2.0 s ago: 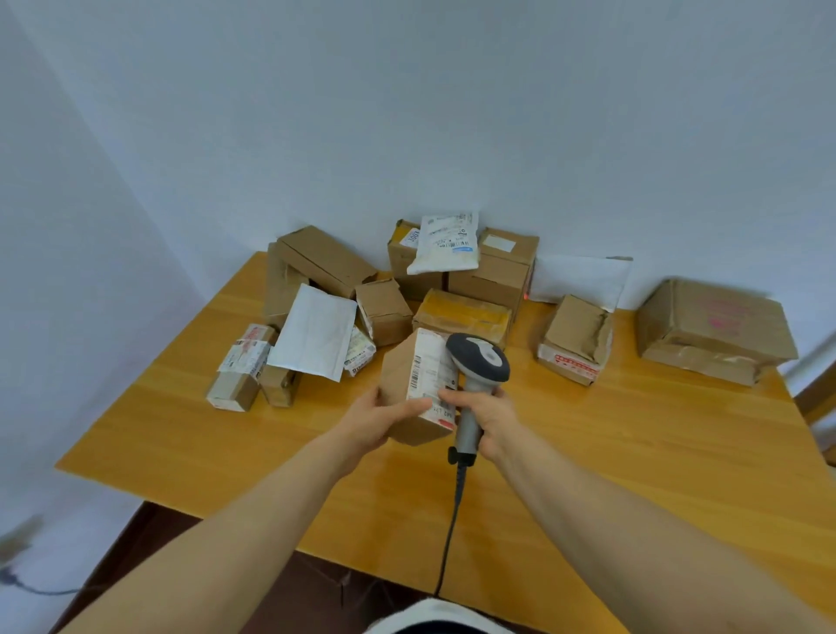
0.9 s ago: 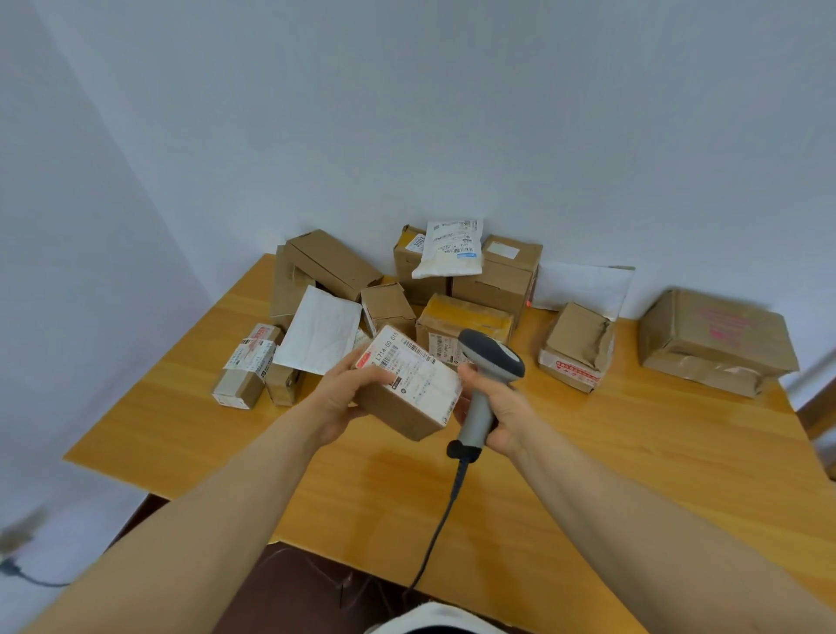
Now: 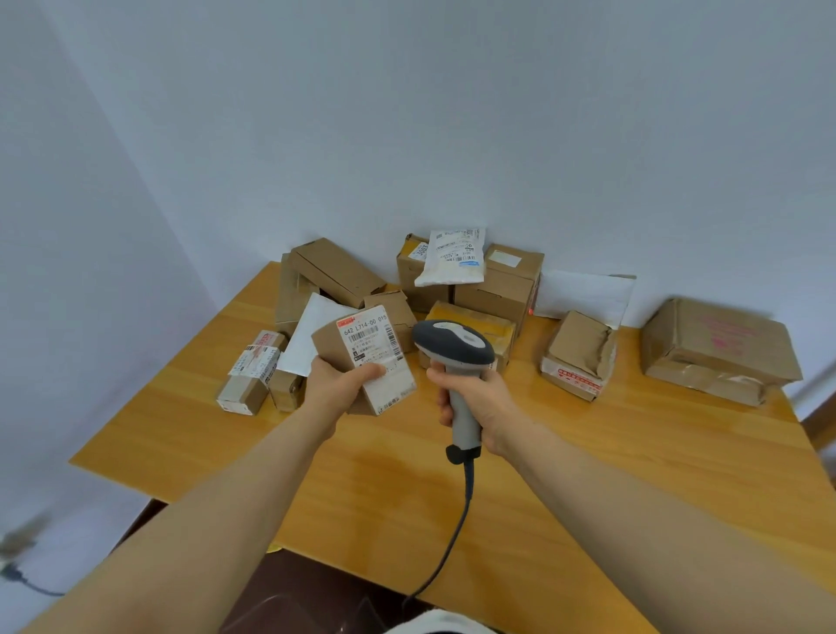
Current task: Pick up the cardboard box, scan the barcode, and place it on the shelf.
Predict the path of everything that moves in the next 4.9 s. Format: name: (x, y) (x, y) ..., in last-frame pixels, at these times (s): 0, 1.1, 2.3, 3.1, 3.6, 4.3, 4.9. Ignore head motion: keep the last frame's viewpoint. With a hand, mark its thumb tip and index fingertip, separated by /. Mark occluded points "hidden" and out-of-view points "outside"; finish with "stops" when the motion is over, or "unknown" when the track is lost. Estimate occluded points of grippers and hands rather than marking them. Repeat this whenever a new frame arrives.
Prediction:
gray handheld barcode scanner: (460, 375) (430, 384) (294, 564) hidden hidden hidden hidden
small cardboard box with red-marked white label: (364, 359) (332, 366) outside hidden hidden hidden hidden
left hand: (380, 370)/(358, 355) (354, 372)/(319, 360) (202, 630)/(198, 612) unknown
right hand: (425, 376)/(431, 380) (397, 406)/(412, 401) (250, 620)/(254, 587) unknown

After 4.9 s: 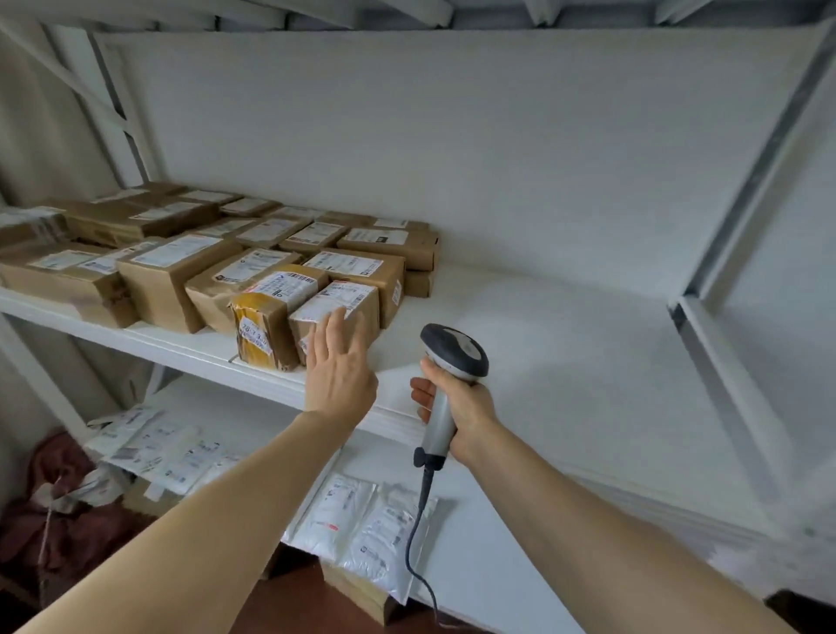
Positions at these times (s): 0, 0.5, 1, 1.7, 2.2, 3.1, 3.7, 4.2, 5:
gray handheld barcode scanner: (448, 382) outside hidden hidden hidden hidden hidden hidden hidden
left hand: (362, 366)/(352, 310) (562, 595)/(589, 533) outside unknown
right hand: (417, 363)/(419, 373) (648, 602)/(647, 608) unknown

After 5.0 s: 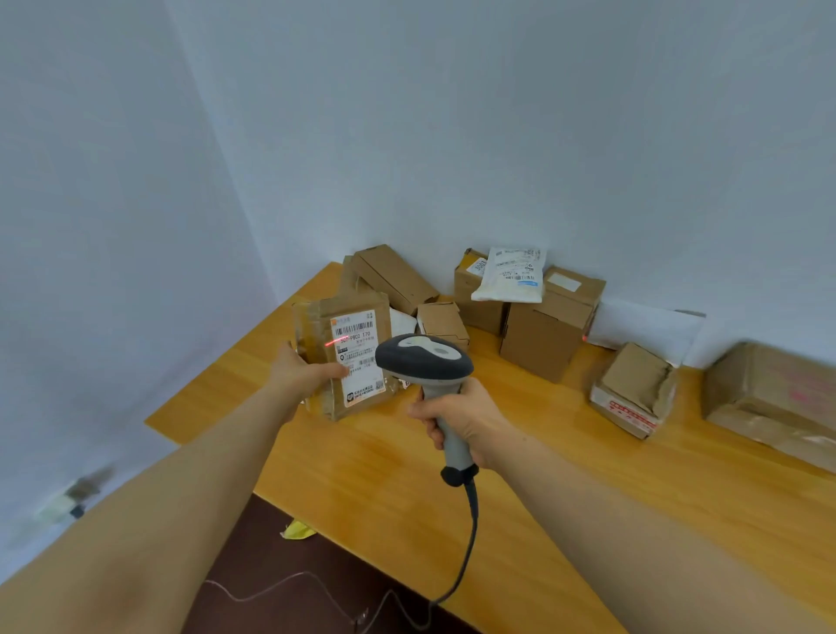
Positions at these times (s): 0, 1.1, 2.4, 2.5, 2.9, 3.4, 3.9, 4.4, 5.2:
gray handheld barcode scanner: (438, 390) (409, 426) hidden hidden hidden hidden hidden hidden hidden
cardboard box with yellow tape: (350, 354) (313, 393) hidden hidden hidden hidden hidden hidden hidden
left hand: (351, 374)/(313, 349) (293, 421)/(288, 407) unknown
right hand: (404, 411)/(419, 412) (370, 428)/(381, 420) unknown

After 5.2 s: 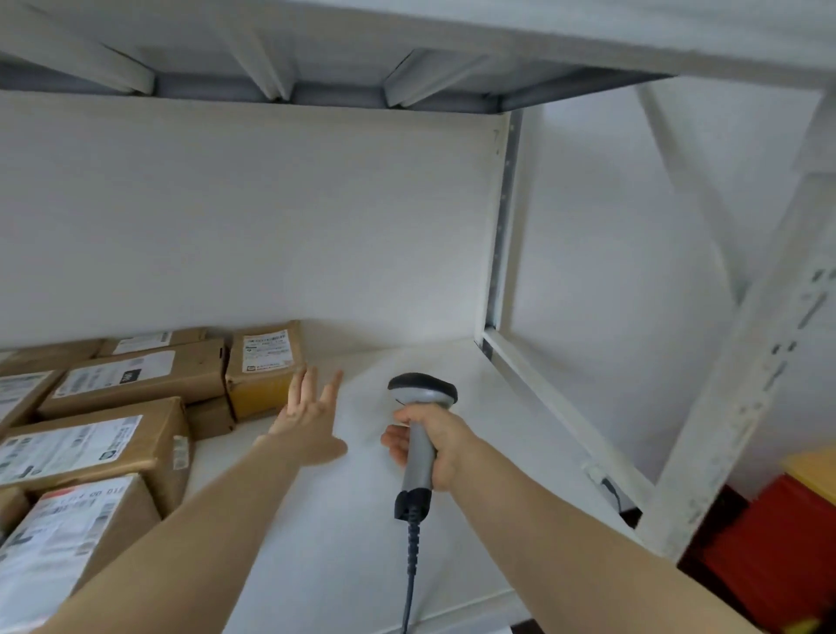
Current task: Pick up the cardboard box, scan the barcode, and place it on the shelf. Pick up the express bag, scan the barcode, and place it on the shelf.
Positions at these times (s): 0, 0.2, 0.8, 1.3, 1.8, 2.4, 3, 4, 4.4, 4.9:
gray handheld barcode scanner: (422, 425) (476, 477) outside hidden hidden outside outside outside outside outside
left hand: (343, 437)/(333, 362) (402, 479)/(393, 390) outside outside outside outside outside outside outside outside
right hand: (387, 423)/(388, 426) (435, 473)/(436, 478) outside outside unknown

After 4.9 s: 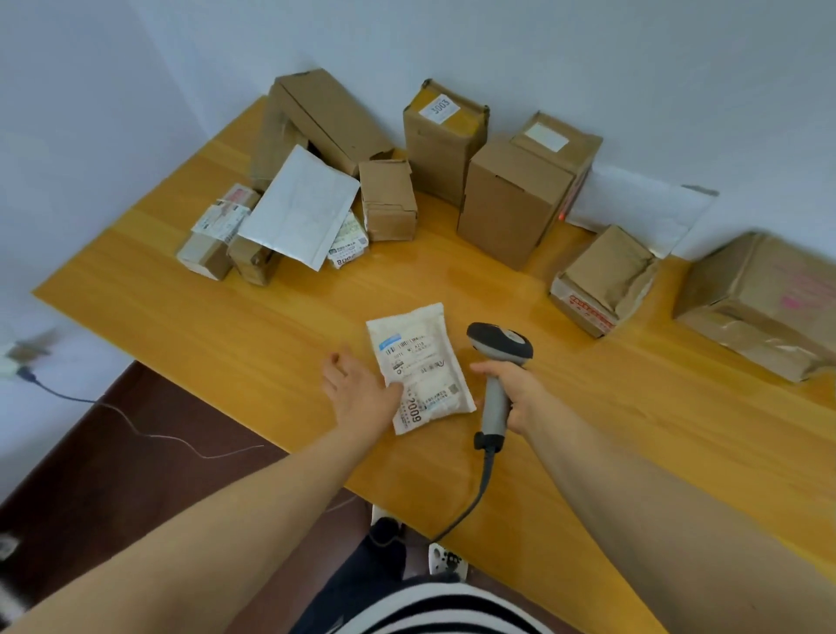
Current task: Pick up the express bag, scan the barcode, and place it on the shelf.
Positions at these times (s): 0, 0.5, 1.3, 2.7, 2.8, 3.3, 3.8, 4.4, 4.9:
gray handheld barcode scanner: (498, 373) (438, 339) (387, 308) (382, 307) (382, 308) (379, 321) (271, 463) outside outside
small white express bag with blue mark: (419, 366) (375, 326) (225, 235) (214, 242) (213, 241) (203, 270) (133, 492) outside outside
left hand: (396, 383)/(343, 344) (389, 365)/(373, 346) (259, 280)/(237, 263) (244, 290)/(219, 271) (244, 289)/(219, 269) (237, 319)/(214, 300) (136, 552)/(139, 525) outside outside
right hand: (464, 369)/(475, 374) (405, 339)/(415, 338) (352, 342)/(370, 339) (347, 344)/(367, 342) (347, 345)/(367, 343) (329, 349)/(339, 335) (215, 502)/(233, 475) outside outside

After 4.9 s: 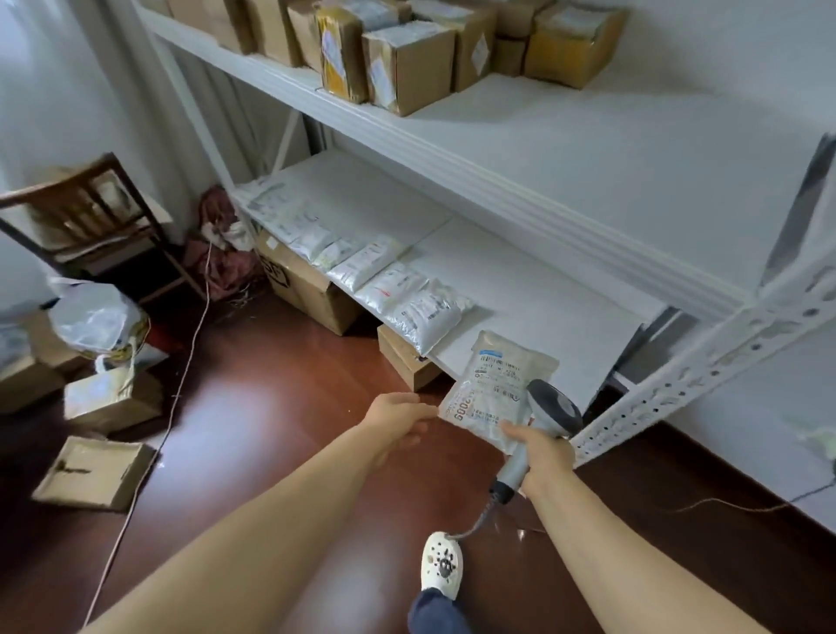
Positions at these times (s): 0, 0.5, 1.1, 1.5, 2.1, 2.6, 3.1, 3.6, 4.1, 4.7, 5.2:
gray handheld barcode scanner: (538, 431) (495, 365) (478, 357) (494, 365) (594, 450) outside hidden hidden hidden hidden hidden
small white express bag with blue mark: (496, 390) (472, 347) (461, 340) (462, 341) (462, 341) hidden hidden hidden hidden hidden hidden
left hand: (440, 410)/(421, 399) (409, 340)/(403, 339) (413, 341)/(408, 339) (425, 332)/(419, 333) (553, 390)/(552, 379) outside unknown
right hand: (495, 421)/(517, 437) (471, 366)/(482, 369) (455, 356)/(465, 361) (470, 368)/(479, 364) (554, 434)/(571, 438) outside unknown

